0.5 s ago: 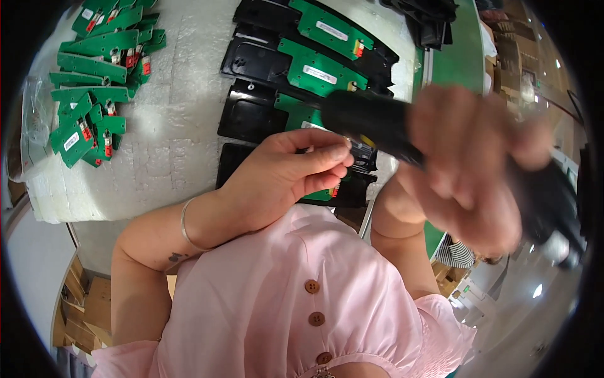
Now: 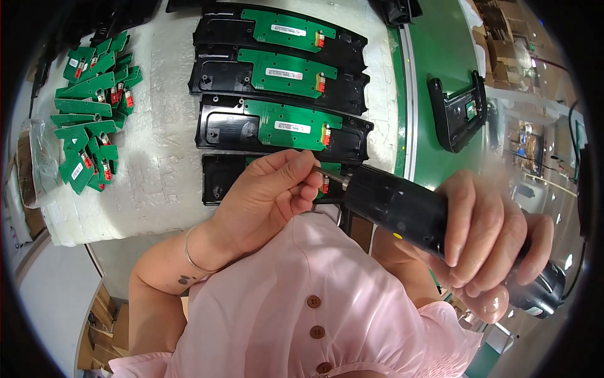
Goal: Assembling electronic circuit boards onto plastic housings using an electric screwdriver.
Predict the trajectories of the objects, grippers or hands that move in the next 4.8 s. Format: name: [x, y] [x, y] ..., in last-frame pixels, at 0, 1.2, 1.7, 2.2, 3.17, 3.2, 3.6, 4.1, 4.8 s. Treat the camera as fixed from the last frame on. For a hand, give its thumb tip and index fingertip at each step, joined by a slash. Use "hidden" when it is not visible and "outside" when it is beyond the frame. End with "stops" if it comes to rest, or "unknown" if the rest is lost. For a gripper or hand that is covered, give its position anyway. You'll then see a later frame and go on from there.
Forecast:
black electric screwdriver: [444, 230] [406, 120] [444, 220] [435, 229] [404, 181] [398, 172] [376, 152] [364, 150] [430, 237]
handful of small black screws: hidden [261, 174] hidden hidden [292, 204] [291, 204] [270, 202] [261, 192] [282, 196]
left hand: [294, 153]/[312, 162] [296, 161]/[307, 156] [294, 153]/[306, 158] [289, 164]/[298, 172] [296, 169]/[324, 174] [294, 173]/[321, 177] [299, 192]/[310, 197] [295, 185]/[305, 179] [289, 168]/[304, 166]
right hand: [487, 308]/[521, 275] [392, 134]/[438, 70] [487, 298]/[526, 265] [486, 299]/[520, 267] [433, 223]/[483, 192] [420, 192]/[454, 133] [361, 144]/[358, 72] [319, 148]/[338, 98] [465, 316]/[500, 286]

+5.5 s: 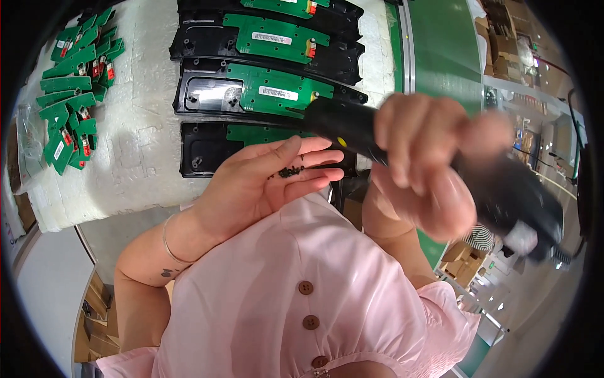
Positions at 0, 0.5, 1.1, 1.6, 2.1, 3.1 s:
black electric screwdriver: [432, 161] [410, 120] [451, 208] [457, 158] [450, 113] [461, 208]
handful of small black screws: [288, 172] [258, 166] [282, 182] [299, 193] hidden hidden
left hand: [296, 131]/[324, 140] [291, 160]/[301, 161] [286, 134]/[302, 133] [303, 159]/[327, 177] [325, 168]/[336, 178] [313, 130]/[329, 133]
right hand: [448, 192]/[487, 151] [378, 120]/[400, 75] [488, 299]/[527, 264] [462, 185]/[496, 139] [439, 104]/[451, 66] [499, 285]/[533, 254]

